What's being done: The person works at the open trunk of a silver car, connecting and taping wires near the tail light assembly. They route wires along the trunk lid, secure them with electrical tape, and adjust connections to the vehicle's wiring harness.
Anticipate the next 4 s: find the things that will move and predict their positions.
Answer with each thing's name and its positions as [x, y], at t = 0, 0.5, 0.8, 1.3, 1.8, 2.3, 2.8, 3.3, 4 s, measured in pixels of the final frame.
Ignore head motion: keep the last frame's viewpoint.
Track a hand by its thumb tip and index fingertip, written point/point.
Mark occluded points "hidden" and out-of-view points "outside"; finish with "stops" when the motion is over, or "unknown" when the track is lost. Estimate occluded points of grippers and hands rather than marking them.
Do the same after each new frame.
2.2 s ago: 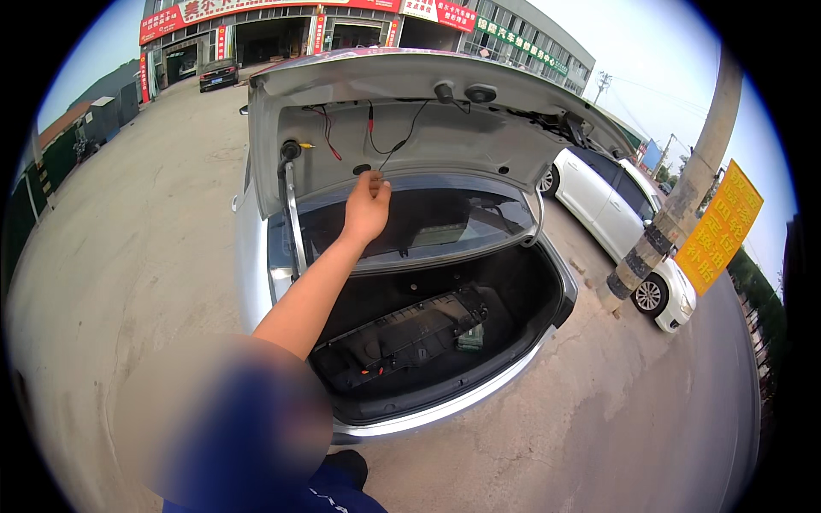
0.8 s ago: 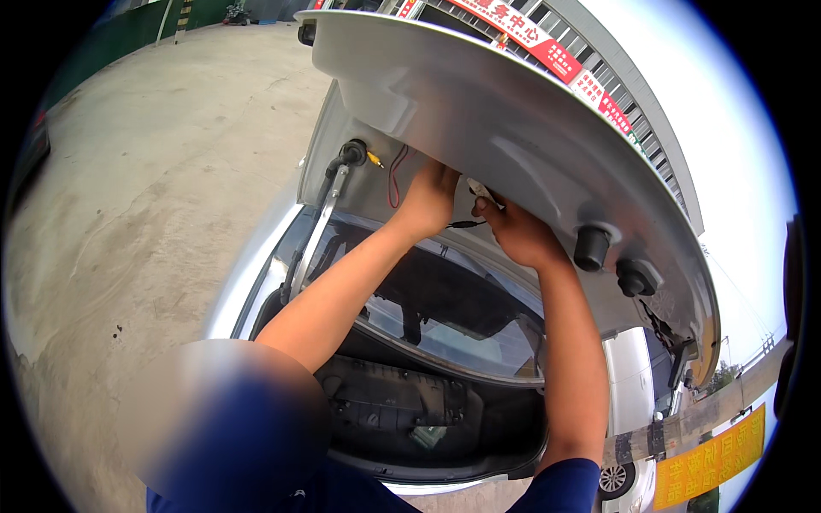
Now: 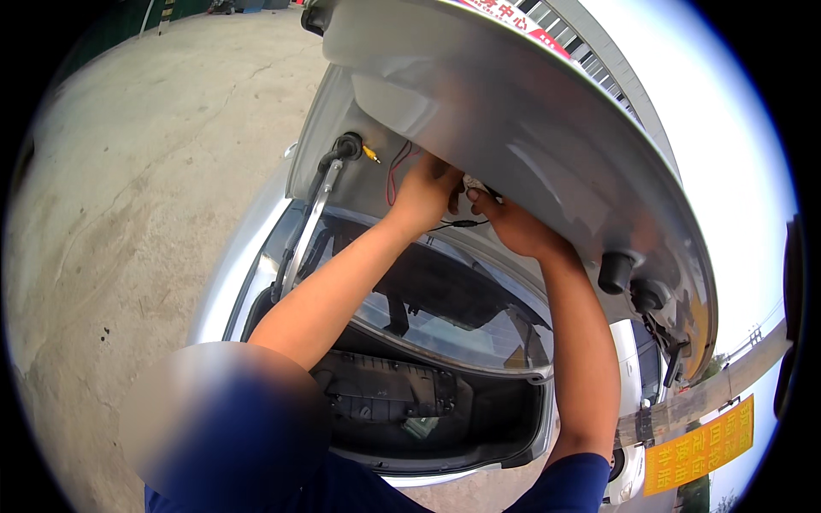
white tape roll: [477, 187] hidden hidden hidden hidden hidden hidden [470, 192] [451, 180]
left hand: [463, 165]/[463, 158] [466, 168]/[464, 171] [459, 166]/[465, 168] [449, 167]/[457, 163] [459, 173]/[456, 166] [455, 183]/[434, 153] [451, 182]/[452, 162] [453, 186]/[447, 188] [450, 173]/[463, 196]
right hand: [476, 189]/[481, 182] [475, 184]/[480, 190] [481, 183]/[489, 173] [469, 170]/[475, 174] [485, 171]/[490, 167] [488, 169]/[495, 164] [465, 175]/[471, 163] [482, 179]/[484, 175] [473, 184]/[470, 176]

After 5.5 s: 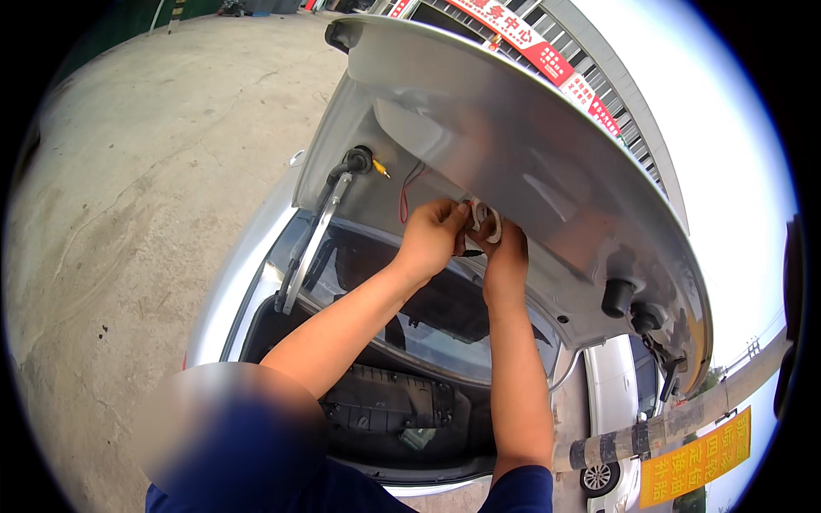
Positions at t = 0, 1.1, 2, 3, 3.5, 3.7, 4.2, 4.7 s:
white tape roll: [485, 221] hidden [474, 224] [485, 219] [482, 227] [478, 227] [436, 271] [363, 346]
black camera cable with yellow connector: [471, 253] [466, 248] [464, 244] [467, 247] [461, 241] [457, 236] [432, 236] [464, 243]
left hand: [464, 203]/[470, 224] [463, 192]/[476, 212] [455, 190]/[467, 202] [462, 194]/[475, 212] [461, 196]/[467, 205] [458, 193]/[458, 190] [459, 175]/[467, 178] [470, 178]/[475, 179]
right hand: [506, 214]/[485, 209] [511, 189]/[476, 190] [506, 204]/[500, 200] [525, 190]/[492, 189] [499, 209]/[499, 202] [480, 212]/[480, 207] [465, 196]/[461, 198] [340, 379]/[369, 350]

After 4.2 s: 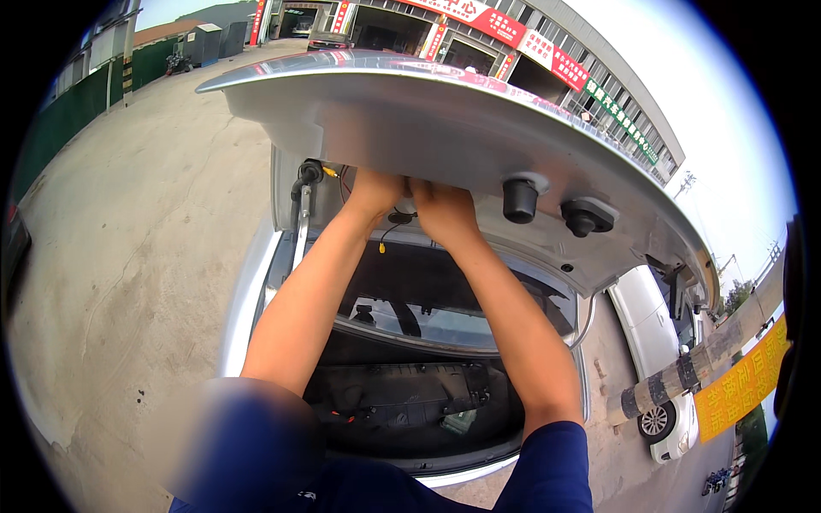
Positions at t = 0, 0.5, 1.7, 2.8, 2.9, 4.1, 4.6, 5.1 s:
white tape roll: [398, 247] [336, 328] [414, 396] [469, 215] [477, 210] hidden hidden hidden
black camera cable with yellow connector: [400, 219] [434, 217] [447, 219] [448, 199] [453, 196] hidden hidden hidden
yellow RCA plug with metal tip: [330, 172] [330, 172] [330, 172] [330, 174] [329, 172] [308, 161] [311, 167] hidden
left hand: [405, 156]/[413, 156] [416, 155]/[422, 154] [308, 197]/[309, 195] [328, 193]/[334, 177] [326, 194]/[333, 178] [299, 160]/[300, 161] [311, 172]/[307, 170] [316, 179]/[324, 164]
right hand: [412, 172]/[413, 176] [321, 361]/[343, 330] [401, 397]/[408, 376] [475, 208]/[463, 186] [483, 205]/[473, 184] [446, 120]/[499, 110] [444, 125]/[511, 127] [445, 127]/[473, 123]

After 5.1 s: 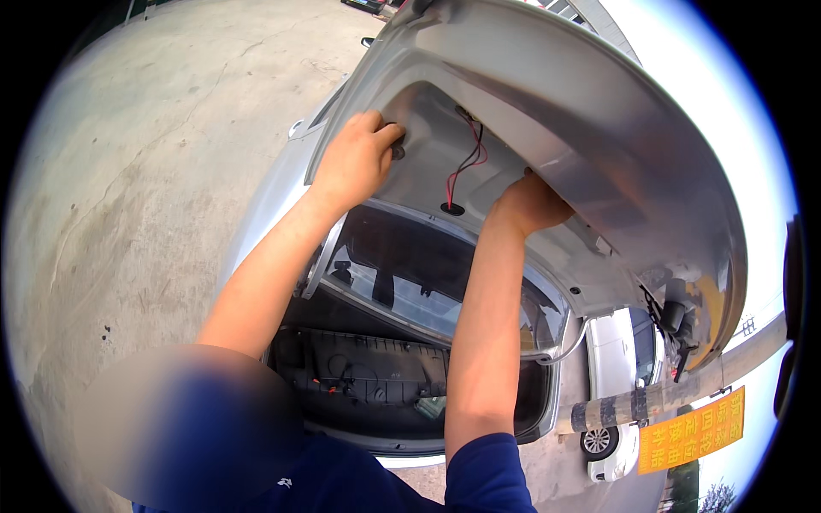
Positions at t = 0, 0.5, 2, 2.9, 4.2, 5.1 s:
white tape roll: hidden [529, 189] [508, 170] [512, 170] [452, 406] hidden
black camera cable with yellow connector: hidden hidden [504, 200] [501, 194] [528, 180] [528, 180]
yellow RCA plug with metal tip: hidden hidden hidden [403, 136] [376, 121] [355, 89]
left hand: [387, 146]/[401, 132] [373, 147]/[394, 132] [376, 138]/[394, 126] [409, 144]/[407, 130] [395, 140]/[368, 128] [346, 94]/[349, 90]
right hand: [551, 146]/[573, 151] [515, 181]/[541, 166] [505, 162]/[504, 160] [513, 168]/[505, 163] [420, 385]/[414, 376] [334, 412]/[344, 407]

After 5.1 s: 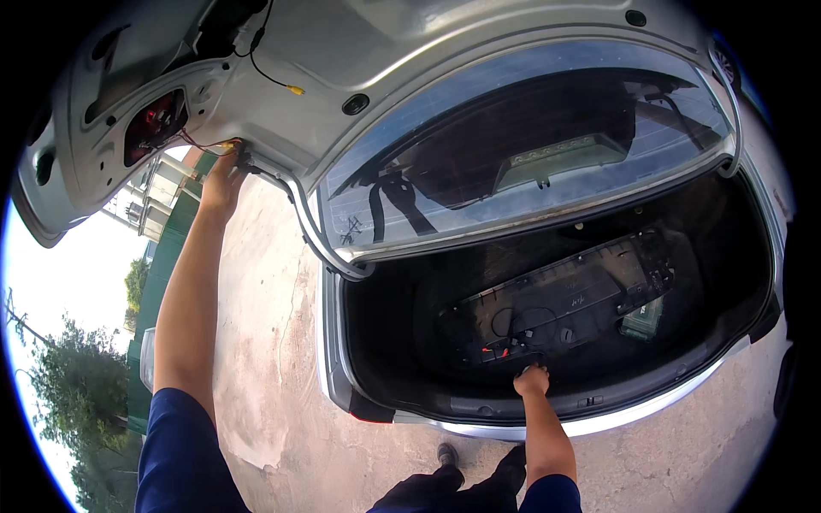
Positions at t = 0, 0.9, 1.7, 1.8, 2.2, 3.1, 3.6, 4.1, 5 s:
red and black wires: [200, 145] [200, 145] [200, 145] [200, 145] [200, 145] [200, 145] [200, 145] [200, 145] [190, 129]
yellow RCA plug with metal tip: [227, 147] [252, 134] [254, 134] [250, 133] [255, 133] [250, 131] [248, 134] [246, 137] [229, 139]
left hand: [230, 153]/[239, 144] [266, 152]/[262, 143] [264, 174]/[255, 154] [261, 172]/[252, 152] [264, 170]/[262, 154] [165, 130]/[171, 98] [184, 117]/[178, 102] [185, 115]/[178, 101] [163, 138]/[175, 106]
right hand: [520, 377]/[535, 366] [260, 184]/[275, 164] [252, 166]/[267, 138] [243, 159]/[262, 140] [253, 137]/[258, 133] [256, 141]/[254, 137] [252, 147]/[253, 146] [254, 148]/[252, 145] [210, 117]/[226, 83]

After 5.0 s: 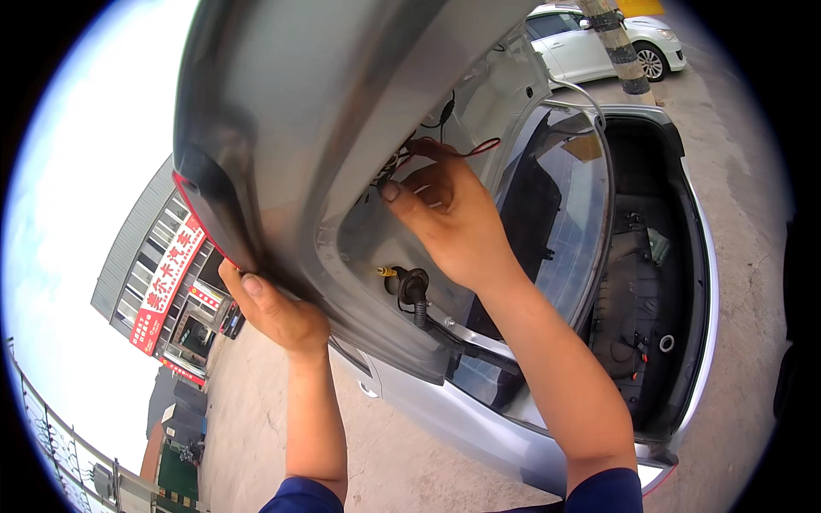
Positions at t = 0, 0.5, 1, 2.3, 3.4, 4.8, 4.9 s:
red and black wires: [455, 154] [422, 140] [384, 168] [418, 175] [431, 183] [421, 226] [421, 226]
left hand: [242, 280]/[248, 233] [235, 284]/[230, 234] [225, 299]/[206, 265] [272, 282]/[259, 267] [220, 326]/[219, 298] [235, 321]/[243, 295] [243, 313]/[246, 292]
right hand: [390, 205]/[403, 160] [431, 153]/[398, 120] [419, 165]/[387, 150] [409, 132]/[388, 133] [420, 114]/[414, 111] [404, 125]/[414, 139] [412, 124]/[414, 138]

